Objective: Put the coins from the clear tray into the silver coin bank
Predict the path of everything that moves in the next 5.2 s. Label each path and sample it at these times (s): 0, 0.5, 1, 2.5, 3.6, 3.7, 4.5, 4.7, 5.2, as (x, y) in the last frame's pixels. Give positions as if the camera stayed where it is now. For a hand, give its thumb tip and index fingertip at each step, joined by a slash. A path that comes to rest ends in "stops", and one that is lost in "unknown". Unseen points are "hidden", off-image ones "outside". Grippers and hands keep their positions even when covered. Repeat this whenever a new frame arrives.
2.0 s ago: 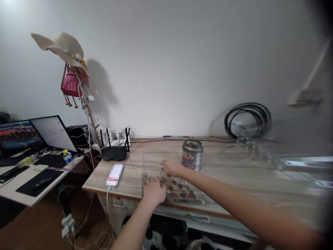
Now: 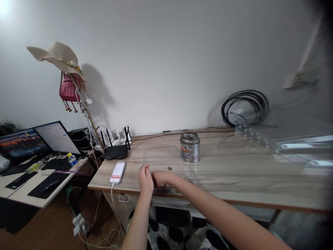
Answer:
handful of coins: hidden (151, 172) (150, 173) (149, 173) (150, 172) (150, 172) (151, 173) (154, 173) (156, 154)
left hand: (148, 167)/(151, 166) (148, 168)/(151, 164) (148, 169)/(150, 164) (146, 169)/(148, 166) (147, 168)/(150, 165) (147, 169)/(150, 165) (149, 169)/(150, 166) (152, 168)/(154, 166) (159, 151)/(160, 149)
right hand: (160, 187)/(157, 189) (155, 163)/(153, 162) (177, 189)/(171, 186) (167, 190)/(163, 190) (177, 190)/(170, 186) (177, 190)/(172, 188) (174, 188)/(171, 187) (163, 170)/(161, 170) (161, 148)/(160, 149)

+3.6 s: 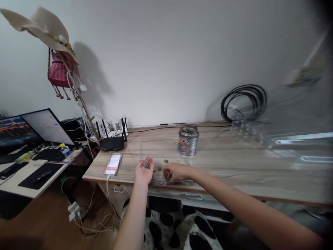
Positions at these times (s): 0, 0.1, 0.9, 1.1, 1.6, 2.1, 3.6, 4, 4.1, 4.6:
handful of coins: (146, 165) (146, 164) (147, 165) (150, 165) (153, 146) (155, 147) (155, 147) (156, 145) (156, 145) (152, 146)
small coin: hidden hidden hidden hidden (158, 140) (192, 124) hidden hidden hidden hidden
small coin: hidden hidden hidden hidden hidden hidden hidden (157, 141) (158, 141) (189, 125)
left hand: (143, 161)/(147, 157) (143, 161)/(147, 157) (145, 162)/(146, 158) (148, 161)/(150, 158) (156, 143)/(158, 141) (162, 141)/(159, 145) (158, 144)/(159, 143) (161, 141)/(159, 143) (160, 140)/(159, 143) (154, 144)/(157, 141)
right hand: (172, 182)/(165, 178) (172, 182)/(167, 180) (170, 180)/(167, 179) (159, 163)/(158, 163) (158, 140)/(157, 142) (192, 124)/(190, 125) (190, 126)/(189, 127) (160, 141)/(156, 140) (159, 142)/(155, 140) (189, 125)/(188, 124)

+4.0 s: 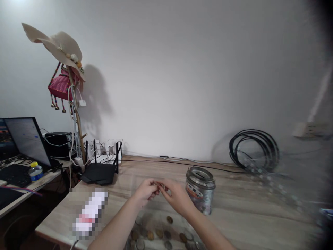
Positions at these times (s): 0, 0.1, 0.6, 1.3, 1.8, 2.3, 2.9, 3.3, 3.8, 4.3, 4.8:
handful of coins: (155, 190) (155, 191) (149, 189) (153, 191) (157, 194) (151, 192) (155, 194) (153, 200) (151, 190) (154, 192) (157, 194)
small coin: (158, 184) (159, 184) (201, 169) hidden hidden hidden hidden hidden hidden hidden hidden
small coin: hidden hidden hidden hidden (161, 186) (198, 172) hidden hidden hidden hidden hidden
small coin: hidden hidden hidden hidden hidden hidden hidden (160, 183) (201, 172) hidden hidden
left hand: (163, 185)/(160, 188) (162, 184)/(160, 187) (153, 187)/(157, 182) (158, 181)/(160, 183) (162, 183)/(164, 181) (155, 191)/(155, 184) (153, 176)/(163, 187) (157, 181)/(163, 190) (153, 191)/(156, 183) (156, 183)/(160, 186) (159, 184)/(164, 192)
right hand: (162, 186)/(156, 182) (161, 187)/(154, 182) (201, 170)/(200, 168) (176, 176)/(173, 174) (161, 188)/(159, 188) (200, 172)/(198, 173) (170, 180)/(168, 182) (167, 182)/(166, 183) (202, 171)/(201, 173) (155, 196)/(151, 198) (165, 186)/(165, 189)

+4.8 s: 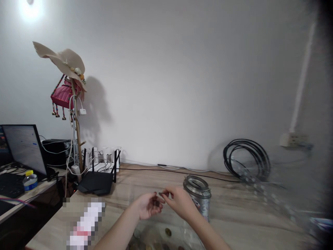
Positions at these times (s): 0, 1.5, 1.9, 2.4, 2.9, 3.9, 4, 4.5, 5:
small coin: hidden (158, 196) (195, 181) hidden hidden hidden hidden hidden hidden
left hand: (158, 194)/(163, 202) (159, 197)/(159, 200) (157, 203)/(162, 199) (156, 200)/(162, 198) (150, 184)/(160, 193) (167, 209)/(169, 211) (168, 210)/(168, 211) (162, 206)/(164, 204) outside/(158, 249)
right hand: (163, 195)/(163, 198) (161, 197)/(156, 196) (196, 181)/(193, 179) (198, 182)/(195, 181) (159, 203)/(156, 206) (197, 180)/(194, 179) (199, 179)/(197, 179) (182, 180)/(180, 180) outside

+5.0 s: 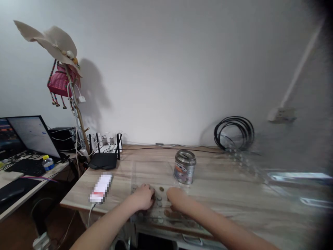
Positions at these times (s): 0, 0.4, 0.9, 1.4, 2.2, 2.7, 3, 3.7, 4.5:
handful of coins: hidden hidden hidden (148, 193) (143, 191) (143, 192) (143, 191) (148, 193) (150, 166)
left hand: (155, 201)/(155, 199) (152, 217)/(156, 207) (154, 215)/(157, 212) (144, 184)/(148, 183) (140, 185)/(144, 183) (141, 186)/(144, 184) (141, 185)/(144, 183) (147, 186)/(149, 184) (153, 164)/(155, 163)
right hand: (172, 206)/(170, 204) (184, 216)/(174, 214) (179, 221)/(180, 217) (155, 185)/(151, 180) (181, 218)/(175, 217) (154, 185)/(154, 184) unknown

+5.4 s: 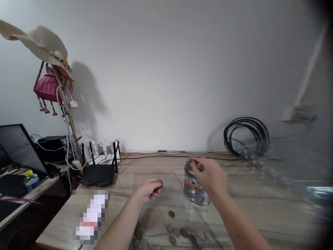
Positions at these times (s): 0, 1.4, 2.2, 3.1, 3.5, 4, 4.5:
handful of coins: (156, 190) (157, 191) (149, 184) (155, 190) (155, 192) (157, 192) (155, 191)
small coin: hidden hidden hidden hidden hidden (162, 185) (199, 166)
left hand: (164, 183)/(164, 189) (166, 185)/(164, 187) (151, 182)/(153, 177) (161, 190)/(164, 183) (162, 186)/(162, 180) (163, 189)/(167, 182) (161, 187)/(158, 179)
right hand: (190, 164)/(188, 162) (196, 162)/(195, 160) (200, 165)/(199, 165) (197, 163)/(196, 162) (196, 162)/(195, 161) (165, 182)/(163, 185) (202, 166)/(198, 164)

